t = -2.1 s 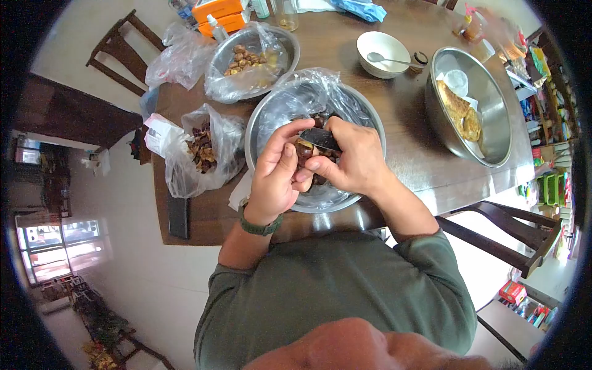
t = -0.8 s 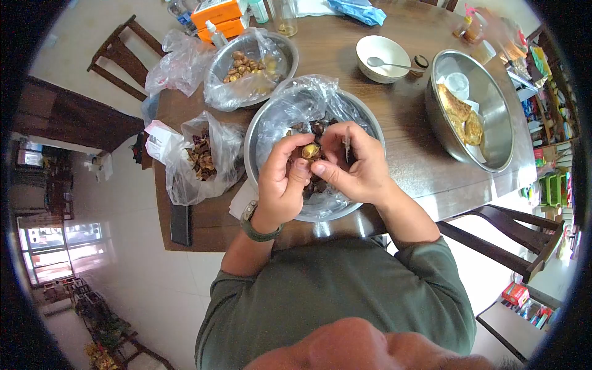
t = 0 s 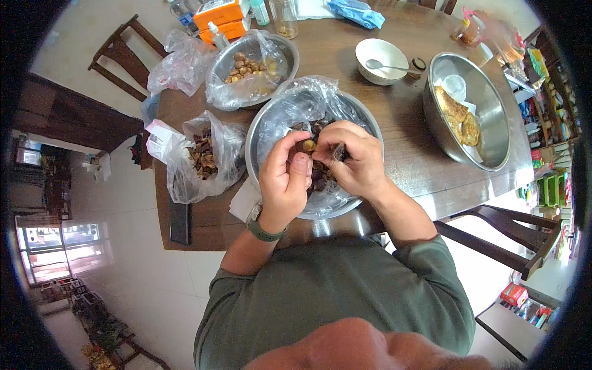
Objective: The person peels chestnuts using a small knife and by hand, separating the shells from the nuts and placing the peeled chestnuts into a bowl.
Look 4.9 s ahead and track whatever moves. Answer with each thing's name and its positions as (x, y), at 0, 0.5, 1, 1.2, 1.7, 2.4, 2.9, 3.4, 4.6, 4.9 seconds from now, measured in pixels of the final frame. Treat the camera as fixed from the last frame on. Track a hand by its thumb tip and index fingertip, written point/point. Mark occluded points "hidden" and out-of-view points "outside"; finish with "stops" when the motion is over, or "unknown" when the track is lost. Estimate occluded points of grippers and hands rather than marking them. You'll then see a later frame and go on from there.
small black knife: (339, 152) (332, 137) (336, 132) (337, 134) (316, 150) (315, 149) (317, 150) (314, 153) (321, 147) (318, 146)
chestnut: (307, 146) (289, 136) (297, 143) (298, 144) (304, 158) (306, 160) (306, 160) (304, 164) (306, 154) (308, 157)
left hand: (303, 151)/(307, 136) (280, 140)/(286, 120) (287, 146)/(306, 125) (287, 145)/(307, 126) (289, 146)/(309, 144) (292, 149)/(307, 138) (308, 170)/(307, 142) (304, 169)/(306, 150) (296, 161)/(306, 136) (302, 163)/(307, 137)
right hand: (317, 154)/(323, 144) (313, 151)/(320, 140) (325, 148)/(329, 136) (323, 150)/(327, 131) (305, 174)/(321, 146) (304, 172)/(323, 149) (308, 171)/(322, 151) (307, 174)/(324, 155) (307, 169)/(326, 150) (308, 171)/(327, 150)

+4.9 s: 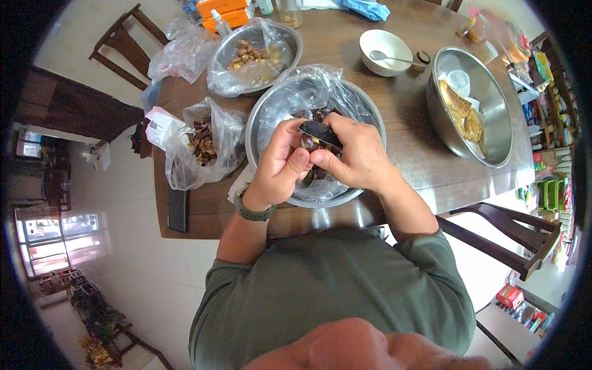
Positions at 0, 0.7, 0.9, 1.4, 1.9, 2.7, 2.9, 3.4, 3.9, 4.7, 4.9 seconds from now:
small black knife: (320, 132) (314, 144) (320, 139) (316, 138) (313, 141) (310, 140) (310, 139) (309, 140) (331, 132) (326, 141) (329, 124)
chestnut: (310, 142) (309, 146) (308, 147) (309, 148) (304, 151) (303, 150) (303, 149) (303, 144) (303, 138) (283, 129) (280, 126)
left hand: (303, 149)/(309, 123) (305, 149)/(308, 133) (301, 149)/(308, 130) (299, 152)/(305, 134) (298, 150)/(306, 127) (296, 154)/(298, 135) (298, 152)/(299, 133) (298, 146)/(297, 129) (284, 140)/(302, 120) (263, 131)/(290, 110) (259, 126)/(285, 106)
right hand: (309, 157)/(329, 137) (307, 162)/(323, 145) (306, 160)/(325, 140) (307, 161)/(328, 141) (302, 161)/(322, 141) (303, 161)/(325, 144) (304, 160)/(325, 144) (303, 156)/(323, 143) (309, 155)/(324, 130) (329, 152)/(319, 157) (330, 139)/(323, 138)

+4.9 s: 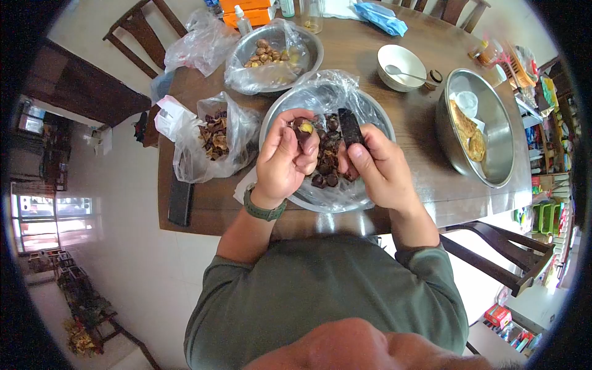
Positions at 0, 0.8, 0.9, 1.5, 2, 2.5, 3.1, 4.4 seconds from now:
small black knife: (351, 132) (332, 142) (333, 142) (327, 140) (327, 139) (327, 141) (352, 134) (349, 130)
chestnut: (302, 129) (319, 148) (320, 148) (321, 148) (323, 150) (317, 148) (329, 139) (326, 141)
left hand: (283, 126)/(309, 110) (309, 145)/(321, 126) (310, 148)/(320, 127) (313, 151)/(319, 129) (321, 157)/(316, 139) (318, 154)/(313, 136) (322, 146)/(331, 117) (309, 135)/(311, 132)
right hand: (350, 146)/(343, 145) (322, 161)/(342, 148) (321, 162)/(342, 149) (322, 162)/(334, 153) (324, 165)/(330, 153) (322, 162)/(330, 156) (331, 154)/(337, 128) (325, 154)/(326, 133)

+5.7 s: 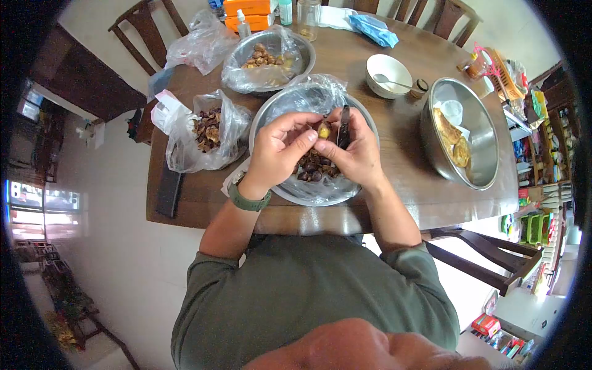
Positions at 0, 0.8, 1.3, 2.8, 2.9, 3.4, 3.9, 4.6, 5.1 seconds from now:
small black knife: (344, 128) (326, 131) (324, 133) (320, 138) stops
chestnut: (324, 131) (311, 138) (308, 133) (306, 143) (307, 144) (310, 142) (307, 146) (307, 143) (308, 140)
left hand: (313, 134)/(318, 118) (304, 137)/(315, 122) (300, 133)/(317, 122) (290, 129)/(307, 129) (291, 129)/(309, 131) (301, 144)/(315, 136) (298, 139)/(316, 137) (298, 138)/(312, 125) (297, 140)/(313, 127)
right hand: (317, 143)/(328, 119) (310, 155)/(323, 130) (311, 150)/(322, 131) (305, 164)/(318, 139) (303, 164)/(318, 140) (305, 160)/(321, 142) (305, 159)/(322, 144) (303, 153)/(321, 143) (305, 152)/(327, 140)

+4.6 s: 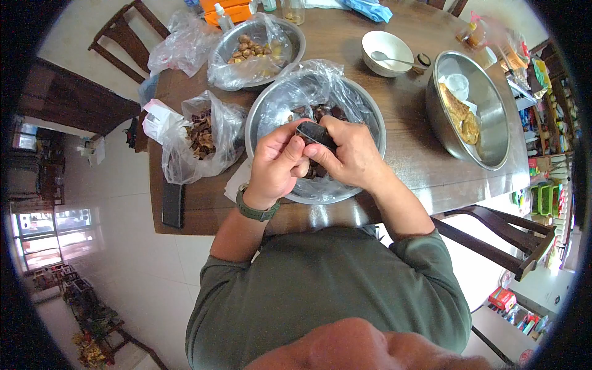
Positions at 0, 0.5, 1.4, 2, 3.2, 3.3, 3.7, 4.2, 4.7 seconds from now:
small black knife: (316, 134) (317, 132) (314, 129) (312, 132) (311, 134) (310, 134) (331, 131) (334, 115) (335, 115)
chestnut: (306, 141) (306, 139) (304, 139) (303, 140) (297, 141) (297, 141) (300, 131) (312, 138) (309, 130)
left hand: (295, 138)/(310, 121) (294, 141)/(310, 122) (302, 147)/(310, 120) (308, 150)/(309, 134) (305, 151)/(298, 131) (305, 151)/(297, 130) (302, 141)/(294, 107) (306, 141)/(309, 126) (299, 133)/(300, 117)
right hand: (302, 154)/(322, 138) (304, 152)/(328, 135) (309, 149)/(315, 140) (308, 152)/(313, 147) (304, 151)/(326, 146) (304, 151)/(326, 145) (312, 157)/(324, 135) (313, 140)/(311, 124) (311, 141)/(312, 119)

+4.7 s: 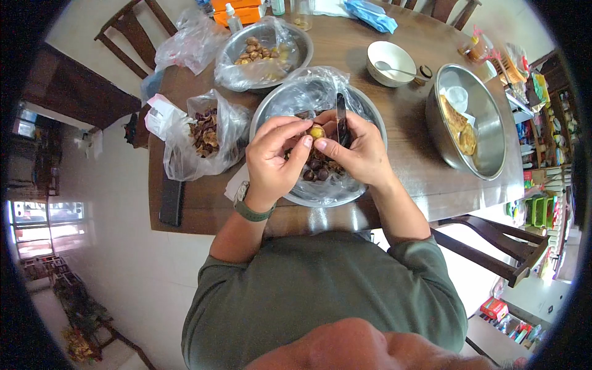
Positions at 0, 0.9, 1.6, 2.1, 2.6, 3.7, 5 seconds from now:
small black knife: (341, 120) (336, 125) (348, 123) (349, 120) (350, 126) (328, 135) (321, 137)
chestnut: (316, 133) (312, 137) (325, 123) (325, 125) (316, 132) (316, 142) (311, 145)
left hand: (307, 136)/(309, 120) (297, 138)/(298, 124) (199, 111)/(196, 106) (240, 114)/(234, 93) (308, 139)/(312, 120) (312, 148)/(318, 127) (319, 158)/(313, 137)
right hand: (318, 144)/(319, 123) (313, 147)/(315, 122) (327, 130)/(326, 111) (324, 136)/(326, 115) (321, 145)/(328, 125) (314, 155)/(329, 141) (314, 155)/(325, 153)

